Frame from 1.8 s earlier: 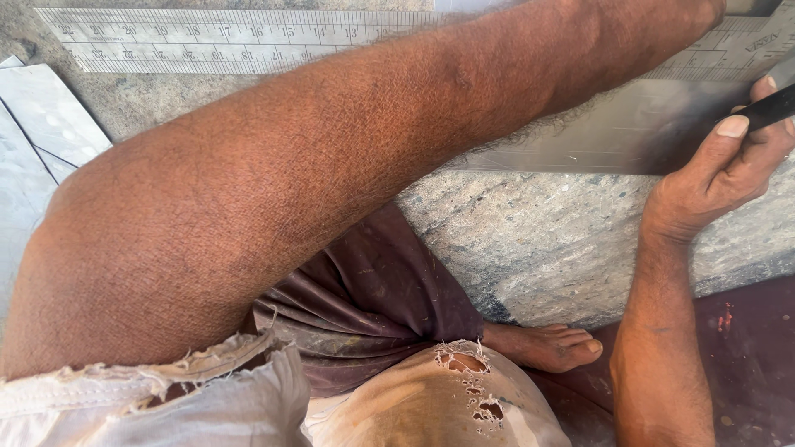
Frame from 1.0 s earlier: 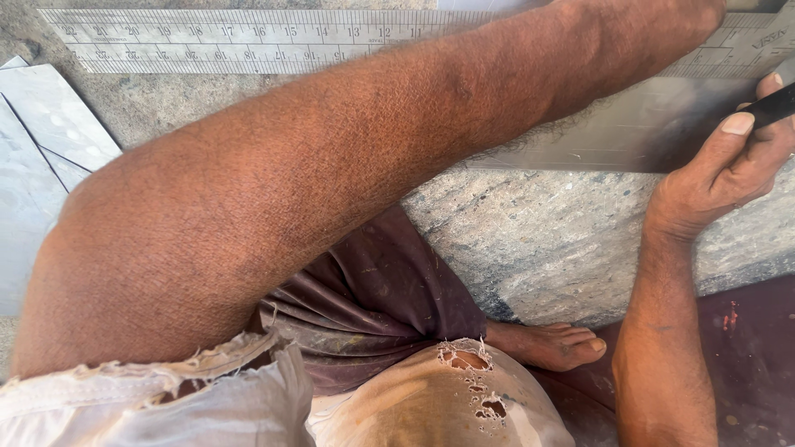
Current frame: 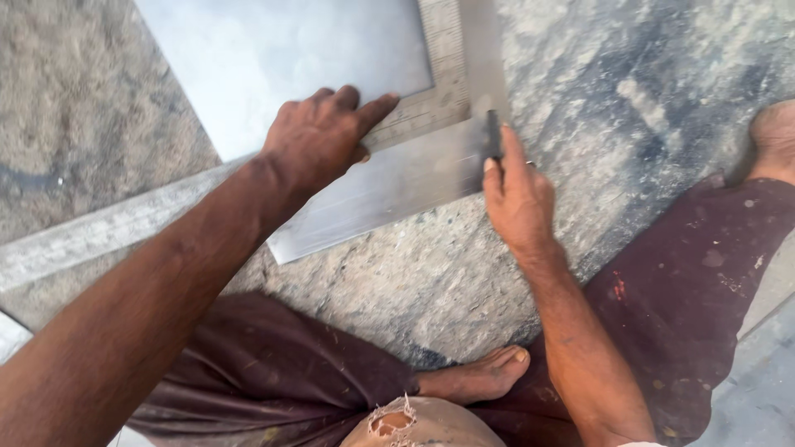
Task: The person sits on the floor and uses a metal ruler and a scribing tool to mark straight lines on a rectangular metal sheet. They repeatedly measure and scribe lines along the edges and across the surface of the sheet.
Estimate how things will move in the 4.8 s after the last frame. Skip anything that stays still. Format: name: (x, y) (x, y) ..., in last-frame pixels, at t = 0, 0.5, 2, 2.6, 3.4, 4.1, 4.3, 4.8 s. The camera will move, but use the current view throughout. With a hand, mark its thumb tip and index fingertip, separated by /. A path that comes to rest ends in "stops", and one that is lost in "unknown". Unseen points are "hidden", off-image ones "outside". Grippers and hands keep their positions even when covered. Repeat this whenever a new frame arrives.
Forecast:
steel L-shaped square ruler: (186, 199) (196, 187) (226, 174) (227, 173) (227, 171) (223, 167) (223, 168) (220, 159)
dark flat scribing tool: (493, 137) (469, 143) (509, 187) (504, 145) (492, 141) (490, 137) (487, 138) (503, 201)
left hand: (362, 155)/(394, 103) (360, 162)/(388, 105) (385, 149)/(397, 92) (385, 150)/(400, 93) (381, 147)/(399, 92) (379, 148)/(399, 92) (380, 148)/(398, 91) (386, 140)/(406, 85)
right hand: (491, 163)/(503, 130) (470, 170)/(481, 131) (505, 211)/(524, 173) (502, 167)/(516, 126) (495, 163)/(507, 121) (495, 159)/(507, 113) (495, 163)/(502, 120) (501, 226)/(514, 187)

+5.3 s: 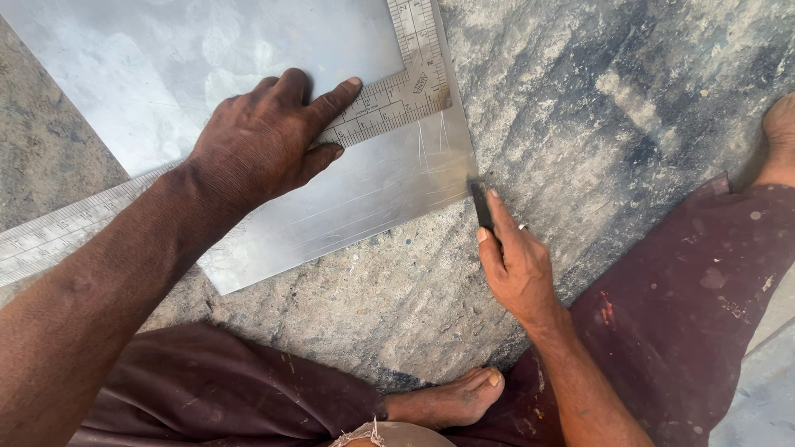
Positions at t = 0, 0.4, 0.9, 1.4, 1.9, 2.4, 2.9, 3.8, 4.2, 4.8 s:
steel L-shaped square ruler: (139, 190) (140, 188) (140, 188) (140, 188) (136, 190) (264, 166) (387, 109) (385, 102) (399, 125) (402, 113)
dark flat scribing tool: (481, 207) (489, 152) (476, 135) (463, 140) (467, 159) (391, 269) (477, 261) (497, 231) (482, 239) (480, 243)
left hand: (336, 151)/(350, 88) (340, 153)/(355, 89) (340, 153)/(355, 88) (340, 155)/(357, 89) (339, 150)/(354, 86) (316, 84)/(282, 5) (384, 4)/outside (311, 164)/(268, 116) (394, 42)/outside (388, 25)/outside
right hand: (481, 233)/(493, 194) (489, 180)/(501, 137) (479, 164)/(493, 116) (473, 164)/(478, 118) (481, 181)/(484, 133) (391, 299)/(378, 276) (411, 313)/(443, 272) (443, 274)/(478, 239) (431, 277)/(463, 245) (431, 278)/(460, 249)

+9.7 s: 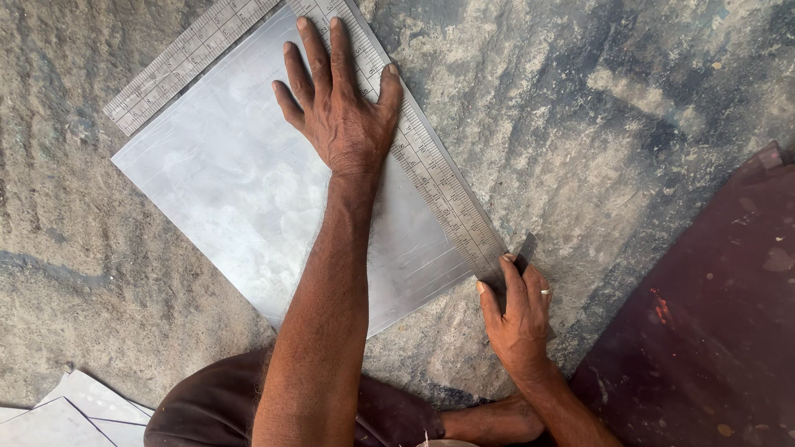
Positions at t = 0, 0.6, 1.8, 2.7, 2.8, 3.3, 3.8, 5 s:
steel L-shaped square ruler: (412, 147) (413, 145) (425, 157) (432, 161) (433, 162) (425, 154) (427, 154) (409, 156)
dark flat scribing tool: (525, 253) (524, 253) (511, 107) hidden hidden hidden (539, 245) (523, 273)
left hand: (389, 73)/(335, 22) (389, 75)/(335, 23) (411, 139)/(344, 19) unknown
right hand: (480, 290)/(503, 261) (479, 289)/(502, 260) (517, 132)/(517, 123) (366, 14)/outside (363, 6)/outside (513, 240)/(501, 205) (539, 274)/(543, 245) (481, 310)/(505, 276)

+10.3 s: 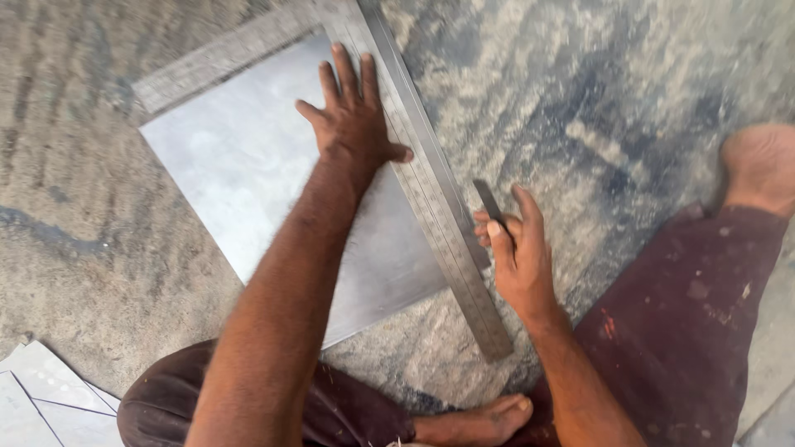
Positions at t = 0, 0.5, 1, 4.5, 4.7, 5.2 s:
steel L-shaped square ruler: (420, 184) (424, 184) (425, 181) (399, 178) (400, 175) (403, 181)
dark flat scribing tool: (489, 204) (395, 32) hidden (488, 285) stops
left hand: (413, 160)/(365, 53) (420, 162)/(374, 57) (422, 158)/(377, 58) (388, 108)/(350, 80) (389, 108)/(342, 65) (390, 111)/(344, 63)
right hand: (497, 229)/(506, 202) (400, 53)/(404, 12) (387, 48)/outside (448, 322)/(469, 287) stops

